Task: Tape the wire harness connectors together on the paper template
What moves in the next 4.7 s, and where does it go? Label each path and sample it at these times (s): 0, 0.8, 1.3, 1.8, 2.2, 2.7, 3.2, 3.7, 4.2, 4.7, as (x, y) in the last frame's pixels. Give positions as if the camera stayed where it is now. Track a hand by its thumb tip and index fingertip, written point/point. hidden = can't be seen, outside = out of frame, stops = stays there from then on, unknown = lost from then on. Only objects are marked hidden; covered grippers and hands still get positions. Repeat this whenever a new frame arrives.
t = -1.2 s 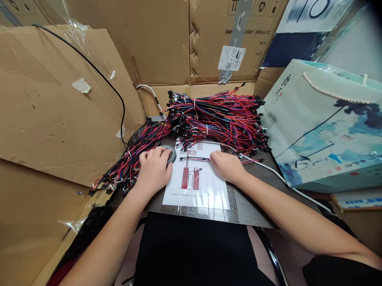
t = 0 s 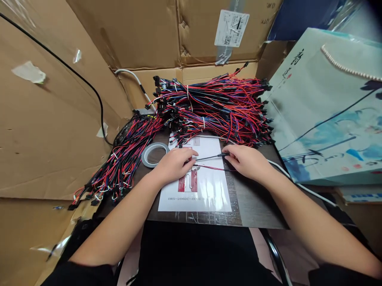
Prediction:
single red and black wire harness: (215, 163) (216, 164) (221, 162) (220, 163) (220, 162) (223, 177) (226, 194) (219, 191) stops
bundle of red, blue and black wire harnesses: (209, 92) (209, 92) (209, 92) (209, 92) (209, 92) (212, 95) (230, 54) (274, 68) (227, 159) (227, 161)
white rubber band: (187, 91) (187, 91) (187, 91) (187, 91) (187, 91) (190, 95) (199, 49) (222, 62) (198, 160) hidden
left hand: (195, 162)/(198, 157) (197, 164)/(197, 164) (195, 160)/(195, 161) (191, 155)/(192, 156) (191, 156)/(192, 156) (196, 172)/(199, 174) (203, 180)/(202, 173) (166, 141)/(174, 133) (191, 168)/(190, 147) (200, 158)/(203, 159)
right hand: (228, 157)/(224, 155) (226, 169)/(226, 169) (228, 122)/(225, 110) (219, 109)/(220, 84) (200, 100)/(200, 73) (199, 104)/(199, 90) (210, 66)/(209, 47) (234, 83)/(242, 51) (211, 166)/(208, 157) (202, 172)/(208, 158)

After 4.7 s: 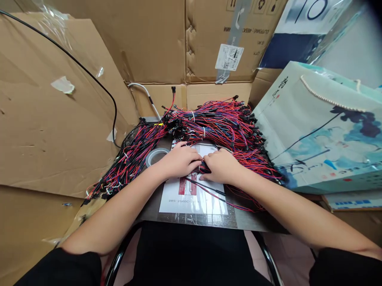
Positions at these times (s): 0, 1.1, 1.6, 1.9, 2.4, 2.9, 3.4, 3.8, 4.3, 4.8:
bundle of red, blue and black wire harnesses: (224, 168) (224, 167) (223, 166) (224, 166) (222, 164) (224, 162) (220, 164) (221, 165) (222, 165) (223, 158)
white rubber band: hidden (201, 163) (201, 162) (203, 162) (194, 157) (193, 159) (192, 161) (183, 159) (173, 157) hidden
left hand: (201, 163)/(203, 164) (203, 157)/(203, 161) (202, 156)/(203, 161) (204, 158)/(204, 161) (202, 146)/(183, 149) (217, 184)/(204, 176) (191, 162)/(176, 170) (188, 135)/(177, 154) (173, 138)/(167, 161) (186, 177)/(176, 175)
right hand: (202, 176)/(207, 164) (205, 173)/(206, 164) (206, 172)/(206, 162) (206, 172)/(205, 162) (207, 170)/(207, 165) (204, 167)/(203, 164) (206, 170)/(203, 166) (203, 172)/(202, 164) (203, 170)/(207, 163) (205, 161)/(203, 158)

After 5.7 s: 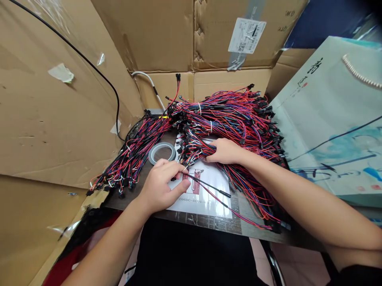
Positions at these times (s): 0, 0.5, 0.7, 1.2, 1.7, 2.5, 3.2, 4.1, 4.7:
bundle of red, blue and black wire harnesses: (229, 156) (228, 155) (228, 155) (228, 155) (231, 157) (231, 159) (226, 159) (220, 157) (216, 158)
left hand: (189, 180)/(188, 176) (187, 182)/(176, 184) (181, 174)/(172, 176) (190, 172)/(182, 177) (183, 162)/(178, 168) (177, 160)/(177, 165) (178, 158)/(177, 163) (178, 159)/(177, 164) (179, 162)/(178, 166)
right hand: (203, 159)/(207, 156) (204, 156)/(208, 154) (204, 157)/(206, 154) (203, 157)/(204, 153) (191, 156)/(190, 152) (187, 167)/(192, 159) (190, 164)/(188, 162) (186, 167)/(187, 167) (186, 166)/(189, 166)

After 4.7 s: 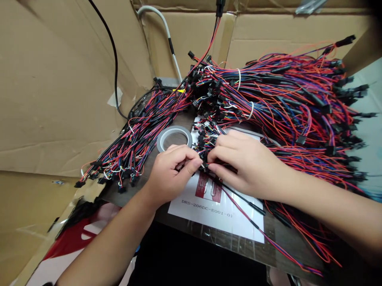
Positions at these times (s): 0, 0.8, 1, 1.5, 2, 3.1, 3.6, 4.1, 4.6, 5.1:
white rubber band: (201, 163) (208, 164) (208, 165) (206, 165) (207, 165) (207, 168) (210, 165) (218, 171) (216, 164) hidden
left hand: (201, 161)/(198, 166) (203, 166)/(202, 167) (204, 166)/(204, 167) (202, 163)/(202, 167) (208, 167)/(204, 165) (206, 167)/(205, 172) (208, 164)/(208, 171) (213, 173)/(215, 176) (214, 176)/(214, 171) (194, 173)/(194, 179)
right hand: (211, 168)/(214, 166) (217, 164)/(215, 165) (217, 163)/(215, 165) (214, 160)/(212, 160) (216, 159)/(217, 164) (224, 174)/(218, 178) (222, 166)/(221, 171) (232, 173)/(232, 175) (223, 170)/(228, 175) (217, 181)/(219, 137)

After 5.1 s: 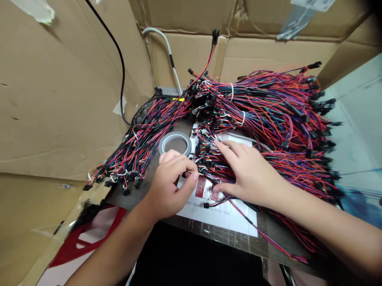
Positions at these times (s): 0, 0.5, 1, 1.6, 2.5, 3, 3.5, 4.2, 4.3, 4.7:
single red and black wire harness: (245, 215) (245, 215) (245, 215) (245, 215) (245, 215) (245, 211) (229, 208) (226, 208) (229, 199) (240, 185)
bundle of red, blue and black wire harnesses: (263, 165) (264, 163) (266, 165) (272, 165) (265, 170) (263, 167) (260, 159) stops
left hand: (195, 174)/(196, 179) (189, 200)/(168, 212) (192, 167)/(190, 173) (218, 188)/(211, 189) (184, 128)/(178, 121) (232, 221)/(219, 197) (213, 167)/(205, 166) (199, 186)/(191, 183) (202, 189)/(193, 189) (220, 191)/(209, 180)
right hand: (215, 181)/(216, 143) (226, 159)/(228, 146) (235, 162)/(226, 150) (242, 164)/(232, 155) (268, 207)/(260, 167) (284, 187)/(280, 164) (277, 171)/(275, 152) (259, 254)/(262, 238) (268, 233)/(265, 230) (278, 201)/(288, 200)

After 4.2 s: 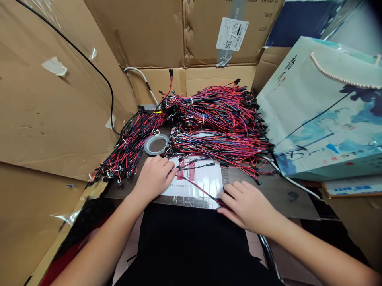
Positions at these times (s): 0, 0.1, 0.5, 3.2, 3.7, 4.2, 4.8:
single red and black wire harness: (203, 188) (206, 182) (212, 170) stops
left hand: (177, 170)/(171, 171) (179, 171)/(173, 174) (191, 169)/(183, 164) unknown
right hand: (222, 207)/(225, 197) (230, 195)/(229, 193) (234, 171)/(241, 170) unknown

